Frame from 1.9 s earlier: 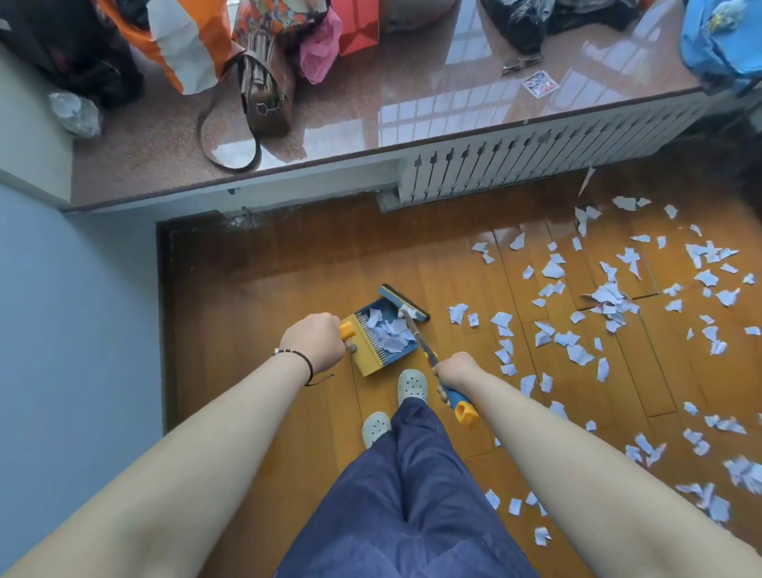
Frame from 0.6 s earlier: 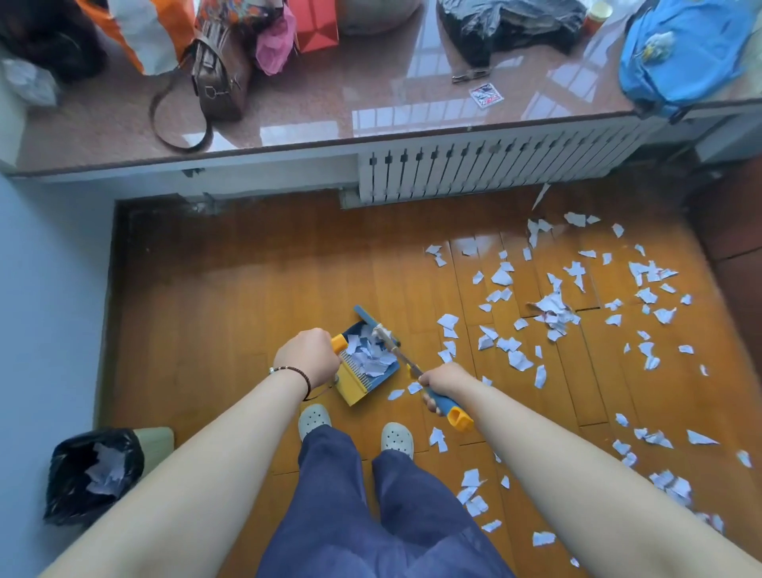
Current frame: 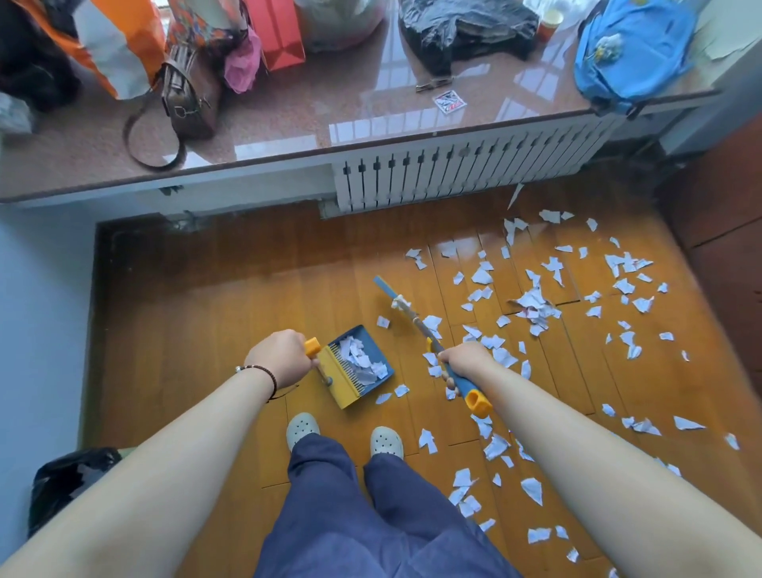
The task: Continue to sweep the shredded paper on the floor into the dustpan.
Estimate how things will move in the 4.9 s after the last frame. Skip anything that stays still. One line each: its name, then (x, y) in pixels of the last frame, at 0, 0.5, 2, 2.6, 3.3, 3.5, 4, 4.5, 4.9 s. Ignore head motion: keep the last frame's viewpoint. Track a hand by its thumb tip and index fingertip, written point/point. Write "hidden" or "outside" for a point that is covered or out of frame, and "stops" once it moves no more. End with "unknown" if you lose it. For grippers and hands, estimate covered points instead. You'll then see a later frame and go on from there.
broom with blue and yellow handle: (429, 336) (433, 357) (397, 373) (425, 406) (398, 488) (414, 486) (381, 513) (400, 487) (375, 521)
blue and yellow long-handled dustpan: (352, 367) (372, 369) (330, 388) (317, 445) (317, 504) (323, 507) (333, 509) (321, 520) (323, 523)
pile of shredded white paper: (360, 359) (376, 363) (338, 380) (326, 438) (324, 499) (330, 497) (335, 497) (326, 506) (329, 510)
left hand: (318, 356)/(303, 364) (343, 361)/(335, 366) (277, 388)/(261, 400) (253, 451)/(241, 464) (280, 507)/(268, 513) (287, 505)/(276, 515) (298, 498)/(285, 514) (275, 515)/(259, 531) (290, 509)/(274, 525)
right hand: (443, 359)/(444, 365) (441, 376)/(442, 381) (423, 392)/(427, 401) (443, 430)/(444, 435) (417, 529)/(421, 535) (439, 528)/(438, 540) (401, 547)/(404, 551) (422, 518)/(423, 527) (398, 554)/(400, 566)

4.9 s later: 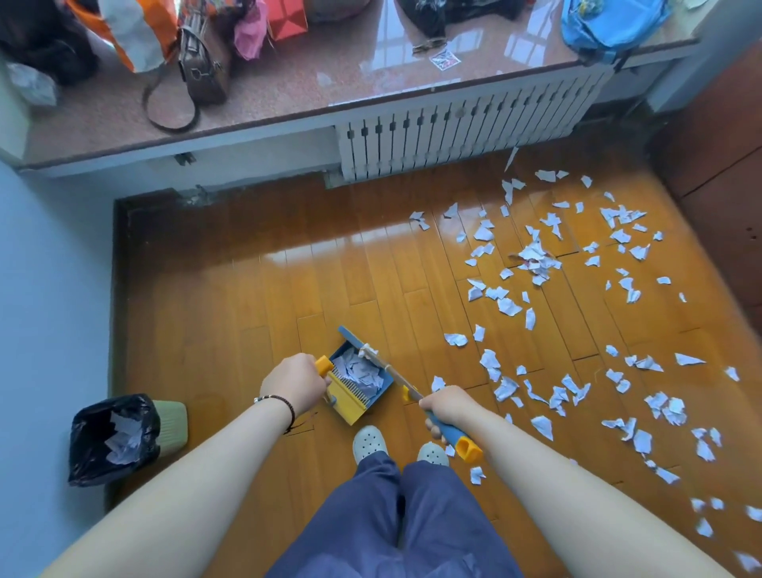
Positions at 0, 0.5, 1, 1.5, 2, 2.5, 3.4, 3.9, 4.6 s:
broom with blue and yellow handle: (402, 383) (482, 353) (545, 356) (536, 383) (549, 381) (520, 447) (545, 532) (502, 563) outside
blue and yellow long-handled dustpan: (356, 384) (400, 369) (467, 369) (478, 376) (477, 407) (456, 439) (411, 547) (424, 562) (417, 572)
pile of shredded white paper: (361, 373) (405, 359) (470, 358) (483, 367) (481, 394) (464, 429) (425, 539) (436, 555) (435, 569)
left hand: (326, 373)/(313, 383) (359, 367)/(349, 376) (437, 361)/(430, 367) (441, 362)/(430, 366) (403, 410)/(398, 421) (413, 437)/(405, 444) (358, 543)/(349, 541) (402, 545)/(389, 555) (380, 564)/(369, 558)
right hand: (425, 407)/(427, 416) (494, 380)/(493, 386) (554, 380)/(555, 383) (564, 407)/(563, 416) (571, 412)/(570, 416) (545, 471)/(544, 478) outside outside outside

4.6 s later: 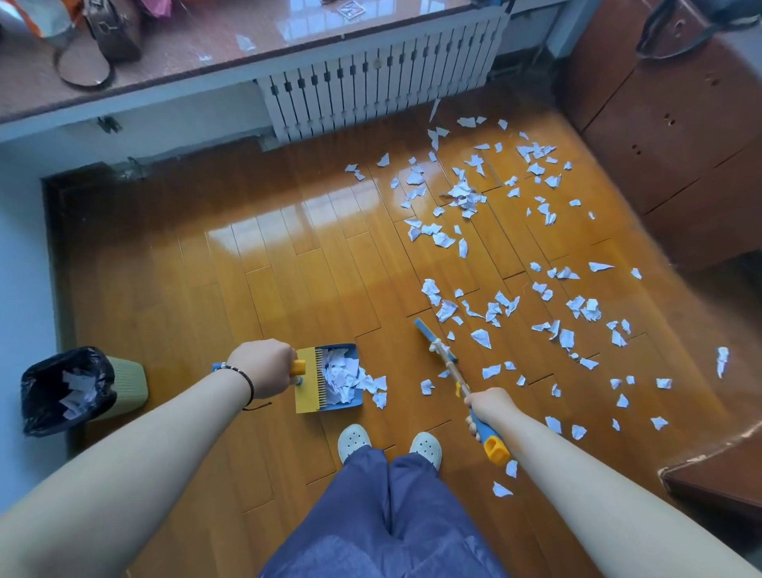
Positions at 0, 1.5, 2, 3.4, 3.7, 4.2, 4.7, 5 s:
broom with blue and yellow handle: (456, 375) (400, 404) (359, 397) (471, 295) (500, 275) (478, 271) (506, 268) (477, 291)
blue and yellow long-handled dustpan: (327, 379) (303, 404) (312, 405) (393, 313) (424, 278) (438, 270) (425, 278) (411, 283)
pile of shredded white paper: (343, 375) (315, 396) (321, 399) (399, 305) (428, 271) (441, 263) (431, 269) (417, 275)
left hand: (294, 374)/(286, 373) (261, 402)/(254, 401) (267, 401)/(253, 406) (351, 318)/(344, 327) (392, 279)/(385, 287) (410, 259)/(401, 265) (380, 278)/(372, 283) (375, 281)/(365, 285)
right hand: (470, 404)/(467, 410) (408, 432)/(402, 435) (377, 413)/(374, 423) (480, 319)/(474, 323) (505, 293)/(501, 299) (504, 286)/(503, 294) (519, 289)/(513, 293) (481, 310)/(478, 312)

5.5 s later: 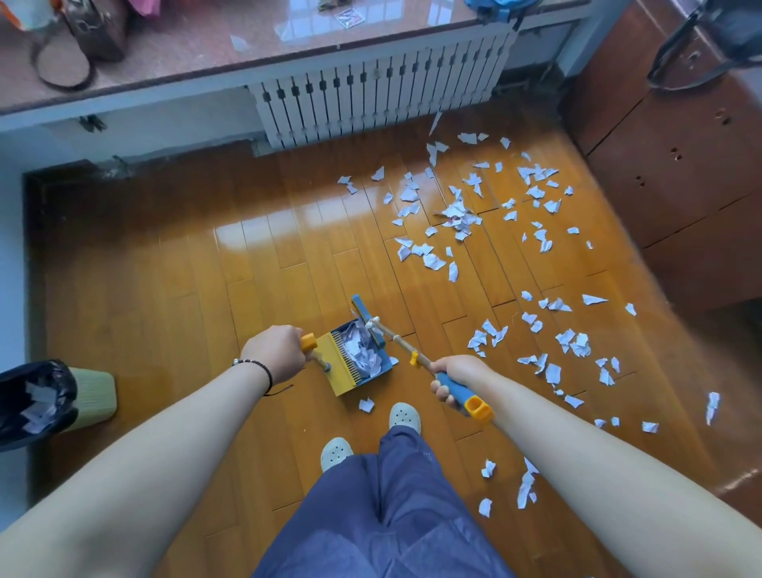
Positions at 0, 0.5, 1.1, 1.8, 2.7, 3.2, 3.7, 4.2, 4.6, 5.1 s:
broom with blue and yellow handle: (411, 350) (417, 382) (352, 434) (355, 381) (330, 387) (312, 416) (347, 396) (400, 327) (448, 234) (434, 212)
blue and yellow long-handled dustpan: (351, 358) (309, 392) (278, 435) (259, 421) (250, 416) (251, 415) (268, 405) (322, 349) (369, 265) (383, 227)
pile of shredded white paper: (362, 350) (321, 384) (290, 428) (266, 408) (257, 402) (256, 402) (275, 392) (329, 337) (375, 253) (385, 219)
left hand: (309, 350)/(299, 352) (240, 392)/(231, 394) (221, 428)/(219, 421) (199, 424)/(188, 437) (204, 413)/(187, 425) (206, 420)/(194, 433) (220, 410)/(209, 424) (275, 351)/(267, 361) (329, 268)/(323, 278) (355, 228)/(348, 235)
right hand: (433, 369)/(431, 377) (432, 407)/(428, 412) (352, 454)/(343, 458) (364, 403)/(358, 406) (359, 400)/(365, 406) (331, 436)/(334, 440) (374, 412)/(376, 419) (420, 349)/(421, 358) (468, 256)/(466, 262) (448, 226)/(448, 232)

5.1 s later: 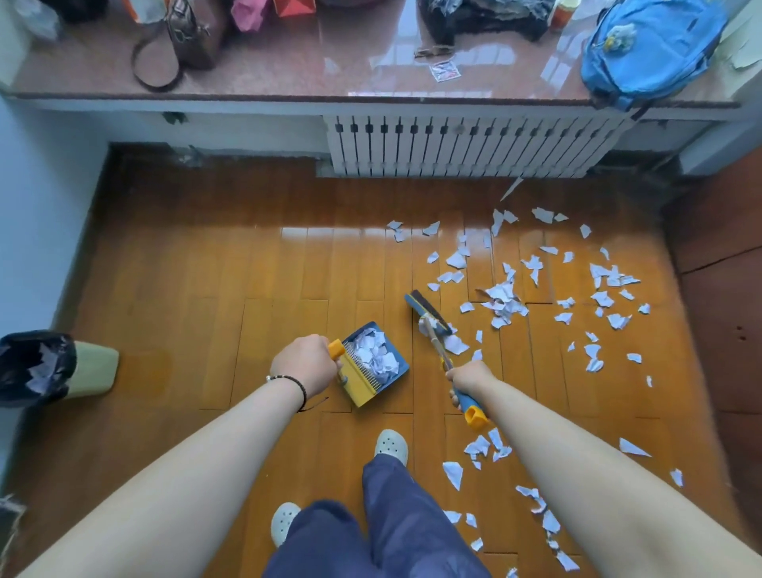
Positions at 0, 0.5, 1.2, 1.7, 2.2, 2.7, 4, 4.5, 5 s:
broom with blue and yellow handle: (443, 353) (477, 332) (429, 342) (452, 312) (406, 349) (432, 366) (306, 385) (262, 380) (216, 354)
blue and yellow long-handled dustpan: (370, 365) (377, 362) (369, 357) (355, 355) (335, 363) (328, 380) (244, 386) (207, 384) (140, 390)
pile of shredded white paper: (375, 355) (383, 350) (375, 345) (361, 342) (338, 351) (334, 366) (252, 376) (216, 373) (144, 372)
left hand: (337, 357)/(325, 365) (347, 341)/(337, 347) (341, 337)/(333, 343) (316, 357)/(304, 362) (291, 362)/(280, 371) (280, 371)/(263, 379) (201, 374)/(184, 383) (161, 384)/(146, 400) (64, 405)/(56, 426)
right hand: (452, 377)/(451, 382) (494, 369)/(489, 371) (452, 367)/(453, 376) (461, 335)/(461, 339) (430, 377)/(430, 382) (462, 404)/(460, 409) (323, 403)/(328, 414) (265, 390)/(281, 403) (236, 397)/(246, 391)

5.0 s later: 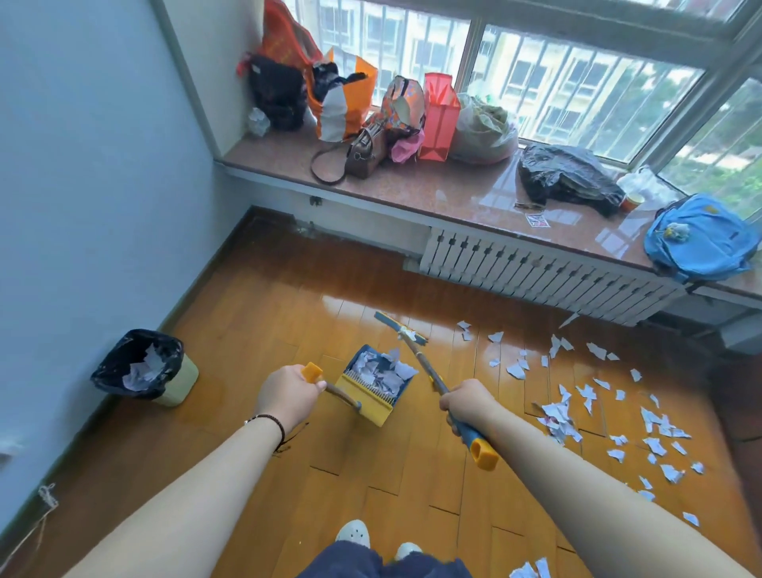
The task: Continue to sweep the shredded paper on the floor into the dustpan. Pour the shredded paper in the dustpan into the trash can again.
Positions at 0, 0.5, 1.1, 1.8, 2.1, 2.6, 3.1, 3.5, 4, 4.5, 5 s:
broom with blue and yellow handle: (431, 373) (411, 367) (395, 389) (229, 385) (134, 386) (43, 394) outside outside outside outside outside
blue and yellow long-handled dustpan: (374, 385) (359, 391) (341, 412) (151, 414) (42, 416) outside outside outside outside outside outside
pile of shredded white paper: (381, 372) (363, 375) (345, 395) (176, 388) (84, 385) outside outside outside outside outside outside
left hand: (320, 380)/(312, 394) (288, 414)/(280, 436) (269, 462)/(265, 486) (78, 430)/(52, 461) outside outside outside outside outside outside outside
right hand: (445, 409)/(446, 408) (428, 403)/(429, 404) (407, 408)/(411, 410) (243, 409)/(246, 413) (150, 417)/(156, 422) (60, 428)/(76, 424) outside outside outside outside outside

